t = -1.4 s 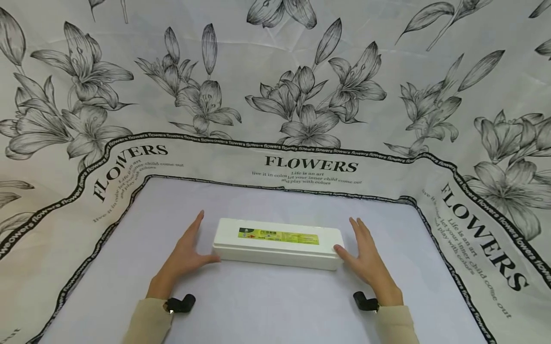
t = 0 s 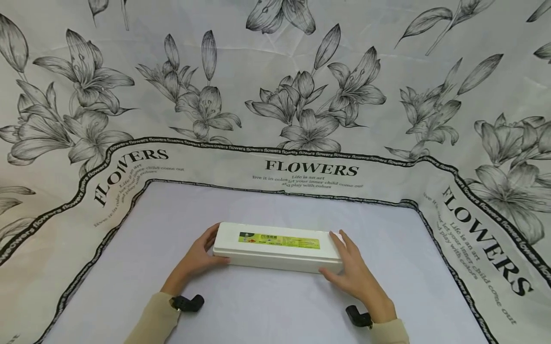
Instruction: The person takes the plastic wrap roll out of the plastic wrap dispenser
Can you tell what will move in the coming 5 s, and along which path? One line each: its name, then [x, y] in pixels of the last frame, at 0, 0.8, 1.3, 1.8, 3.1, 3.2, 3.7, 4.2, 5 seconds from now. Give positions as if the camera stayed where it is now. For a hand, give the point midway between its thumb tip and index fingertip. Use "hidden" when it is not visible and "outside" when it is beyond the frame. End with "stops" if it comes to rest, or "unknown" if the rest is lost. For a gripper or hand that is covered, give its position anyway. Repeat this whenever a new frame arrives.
right hand: [333, 250] [326, 247] [326, 246] [326, 246] [326, 246] [326, 246] stops

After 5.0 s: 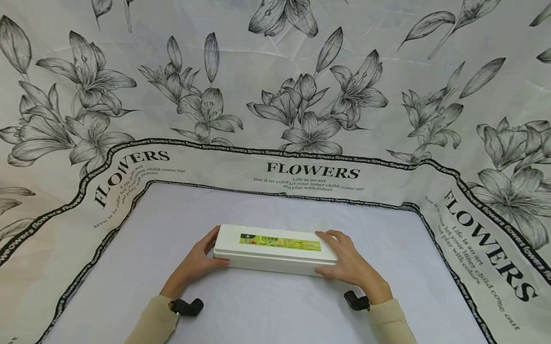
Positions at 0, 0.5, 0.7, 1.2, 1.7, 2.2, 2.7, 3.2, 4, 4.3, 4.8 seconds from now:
white dispenser lid with green label: [280, 244] [280, 244] [280, 244] [280, 243] [281, 242] [281, 240] [283, 232] [288, 228] [297, 224] [301, 224] [305, 230]
right hand: [323, 249] [324, 249] [324, 249] [324, 248] [325, 248] [325, 247] [327, 242] [333, 241] [343, 240] [347, 241] [350, 246]

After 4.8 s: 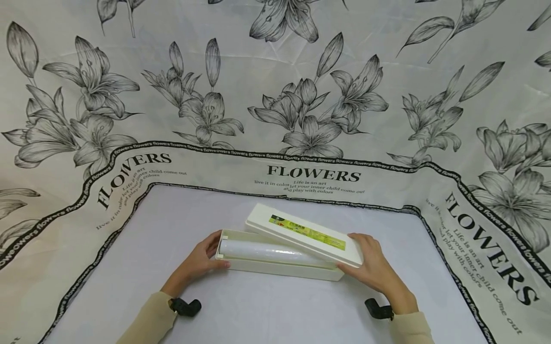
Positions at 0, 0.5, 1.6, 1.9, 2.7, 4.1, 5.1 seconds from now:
white dispenser lid with green label: [306, 232] [311, 232] [314, 229] [318, 227] [330, 230] [355, 229] [387, 235]
right hand: [350, 248] [355, 249] [358, 246] [360, 246] [370, 252] [393, 253] [424, 265]

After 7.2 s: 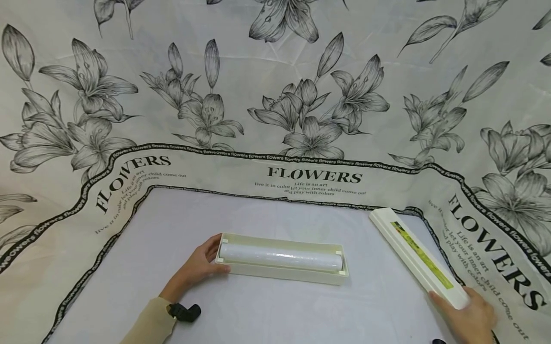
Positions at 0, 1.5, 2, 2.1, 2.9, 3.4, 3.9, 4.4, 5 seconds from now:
right hand: [459, 292] [437, 281] [409, 275] [403, 274] [373, 262] [359, 254] [348, 251] [340, 252] [336, 250]

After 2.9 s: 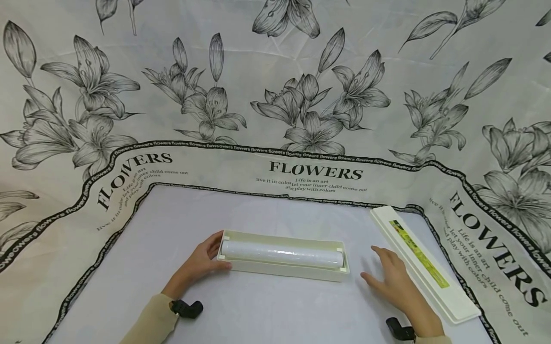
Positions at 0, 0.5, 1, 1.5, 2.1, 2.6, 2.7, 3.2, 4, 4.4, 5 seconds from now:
right hand: [374, 260] [360, 252] [349, 248] [341, 249] [337, 248] [335, 251] [335, 251] [330, 254] stops

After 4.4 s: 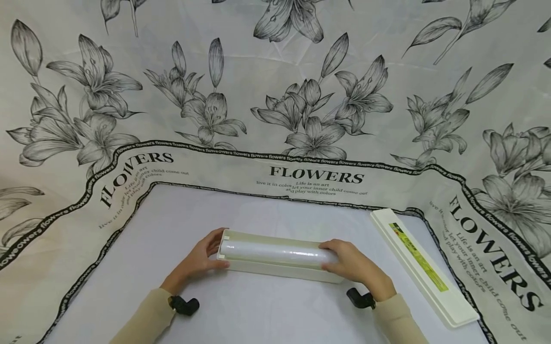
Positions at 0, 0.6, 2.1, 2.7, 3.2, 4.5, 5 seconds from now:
plastic wrap roll: [282, 253] [283, 253] [282, 253] [284, 253] [291, 250] [318, 238] [331, 236]
right hand: [328, 256] [330, 257] [327, 257] [330, 257] [338, 255] [360, 251] [371, 253]

